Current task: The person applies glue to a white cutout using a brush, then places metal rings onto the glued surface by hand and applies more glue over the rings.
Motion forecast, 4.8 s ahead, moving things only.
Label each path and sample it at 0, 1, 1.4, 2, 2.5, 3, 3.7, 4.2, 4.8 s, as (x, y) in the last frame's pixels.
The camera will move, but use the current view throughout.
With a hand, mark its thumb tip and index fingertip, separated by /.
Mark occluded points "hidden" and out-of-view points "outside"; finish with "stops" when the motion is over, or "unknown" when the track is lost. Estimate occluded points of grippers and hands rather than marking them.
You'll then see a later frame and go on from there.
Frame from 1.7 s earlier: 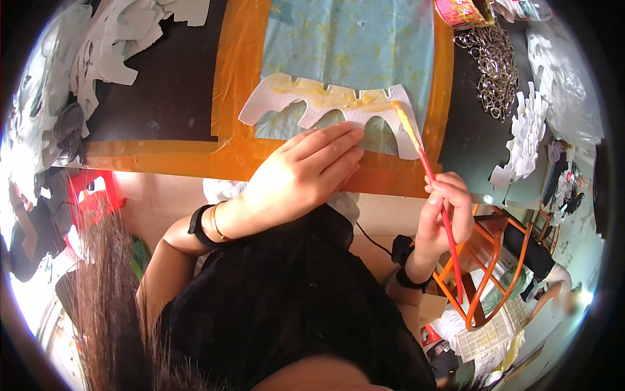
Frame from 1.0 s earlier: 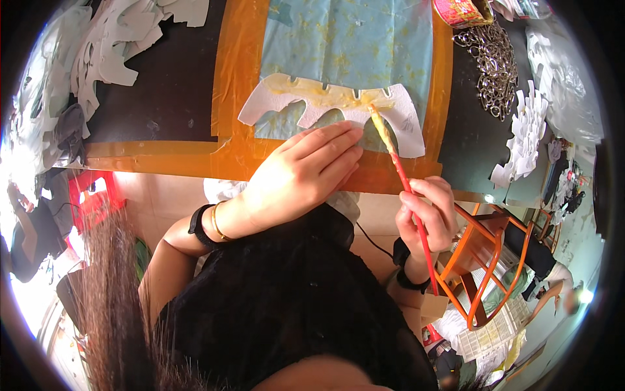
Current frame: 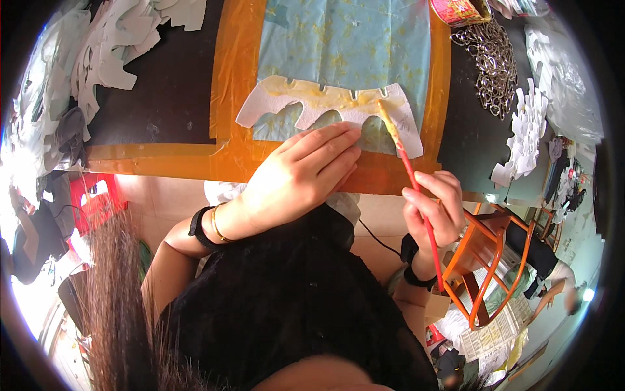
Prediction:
red-handled glue brush: (417, 190) (480, 141) (550, 82) (507, 65) (509, 73) (517, 81) (571, 124) (462, 184) (459, 174)
right hand: (415, 189)/(411, 185) (499, 158)/(491, 142) (536, 59)/(530, 52) (516, 73)/(508, 63) (518, 78)/(509, 66) (512, 80)/(514, 67) (566, 142)/(570, 119) (470, 188)/(467, 174) (463, 174)/(462, 163)

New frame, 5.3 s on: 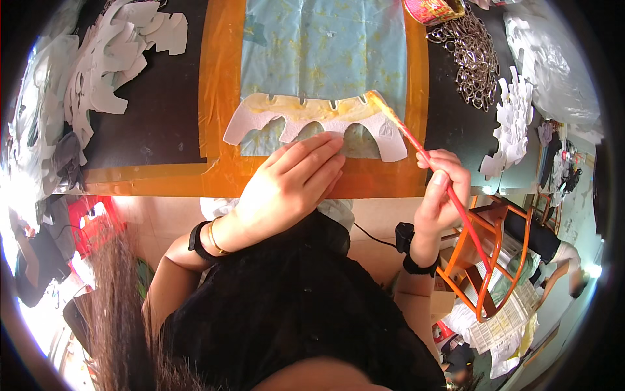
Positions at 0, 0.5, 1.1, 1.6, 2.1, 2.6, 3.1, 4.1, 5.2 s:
red-handled glue brush: (441, 176) (445, 181) (437, 181) (438, 190) (440, 191) (428, 188) (424, 186) (391, 183) (441, 193)
right hand: (435, 170)/(435, 160) (442, 176)/(439, 165) (428, 173)/(430, 163) (433, 184)/(434, 176) (437, 186)/(434, 178) (423, 184)/(422, 176) (417, 181)/(417, 175) (387, 178)/(385, 172) (439, 199)/(437, 187)

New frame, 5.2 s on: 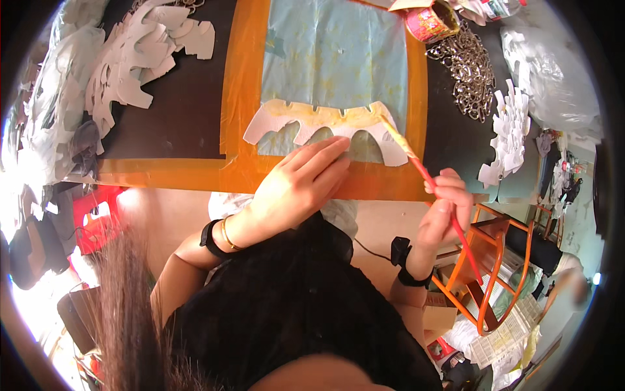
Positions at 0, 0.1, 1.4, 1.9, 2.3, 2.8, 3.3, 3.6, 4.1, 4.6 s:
red-handled glue brush: (439, 194) (450, 179) (498, 5) outside outside outside (471, 50) (473, 46) (466, 46) (482, 54)
white notched cutout: (328, 118) (327, 117) hidden outside outside outside outside outside stops
left hand: (335, 174)/(344, 160) (334, 173)/(344, 160) outside outside outside outside outside outside outside (360, 10)/outside
right hand: (438, 199)/(435, 188) (453, 199)/(448, 183) (466, 3)/(478, 6) outside outside outside (459, 42)/(465, 49) (458, 42)/(466, 45) (456, 45)/(461, 47) (467, 48)/(474, 49)

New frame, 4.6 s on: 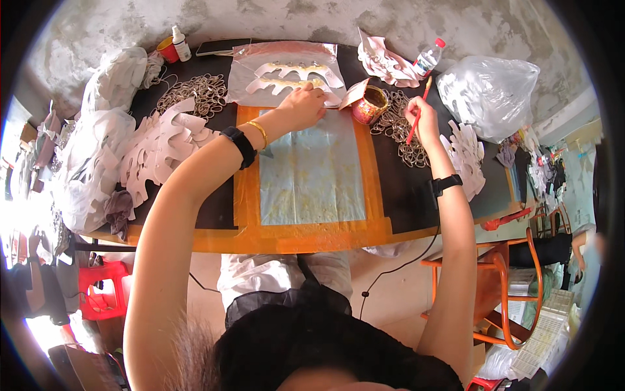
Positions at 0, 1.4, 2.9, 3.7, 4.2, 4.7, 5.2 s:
red-handled glue brush: (419, 111) (359, 55) (355, 58) stops
small metal ring: hidden (333, 61) (316, 81) stops
left hand: (320, 111)/(321, 101) (328, 64)/(327, 58) (316, 79)/(310, 77) (314, 80)/(309, 78) stops
right hand: (406, 112)/(411, 111) (340, 59)/(343, 55) (330, 74)/(331, 71) (330, 73)/(331, 69) (331, 67)/(329, 63) stops

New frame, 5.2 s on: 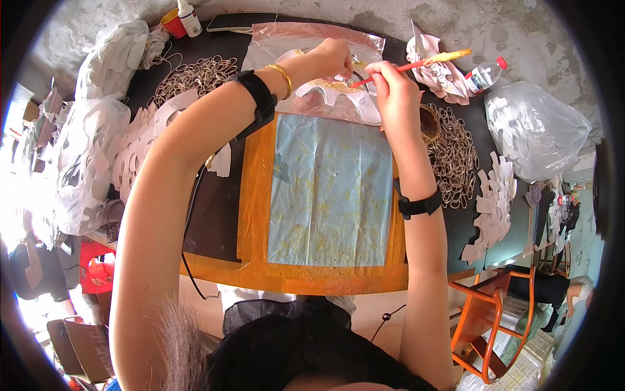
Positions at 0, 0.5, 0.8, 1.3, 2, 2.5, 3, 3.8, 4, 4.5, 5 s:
red-handled glue brush: (408, 66) (415, 67) (577, 147) (569, 137) (533, 97) (396, 72) (396, 76) (396, 76) (396, 76) (395, 77) (409, 65)
small metal ring: hidden hidden hidden hidden hidden (335, 66) (334, 77) (333, 81) (333, 81) (330, 79) hidden
left hand: (346, 78)/(347, 75) (352, 77)/(352, 70) (411, 108)/(411, 101) (418, 169)/(424, 168) (395, 165)/(403, 161) (334, 63)/(332, 62) (337, 74)/(336, 71) (334, 76)/(333, 75) (334, 77)/(333, 75) (332, 75)/(329, 71) (325, 66)/(322, 64)
right hand: (374, 73)/(371, 67) (380, 70)/(376, 65) (524, 77)/(520, 65) (557, 100)/(550, 87) (502, 67)/(496, 55) (356, 79)/(354, 74) (355, 82)/(352, 79) (354, 84)/(351, 79) (355, 84)/(351, 79) (354, 83)/(350, 79) (374, 69)/(381, 40)

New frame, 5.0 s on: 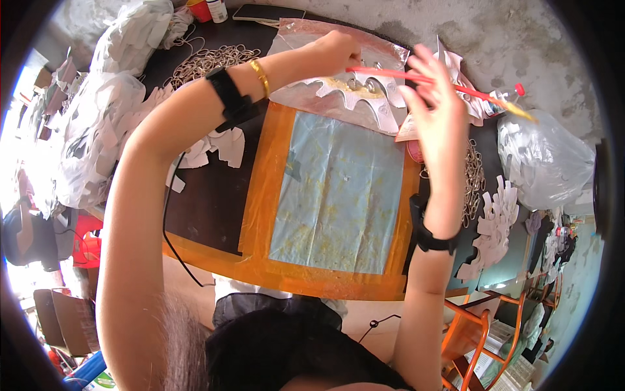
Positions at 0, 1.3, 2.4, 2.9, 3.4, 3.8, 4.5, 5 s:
red-handled glue brush: (441, 84) (425, 99) (452, 100) (450, 89) (460, 87) (413, 90) (404, 96) (406, 98)
small metal ring: hidden hidden hidden hidden hidden hidden (264, 70) (345, 67)
left hand: (355, 70)/(352, 67) (335, 108)/(351, 105) (341, 109)/(340, 110) (324, 79)/(328, 69) (259, 68)/(262, 63) (260, 78)/(268, 67) (253, 68)/(264, 63) (344, 65)/(344, 62)
right hand: (407, 82)/(419, 55) (400, 81)/(400, 98) (427, 77)/(429, 91) (451, 92)/(453, 50) (428, 76)/(421, 61) (384, 86)/(371, 76) (377, 97)/(362, 83) (377, 101)/(363, 85)

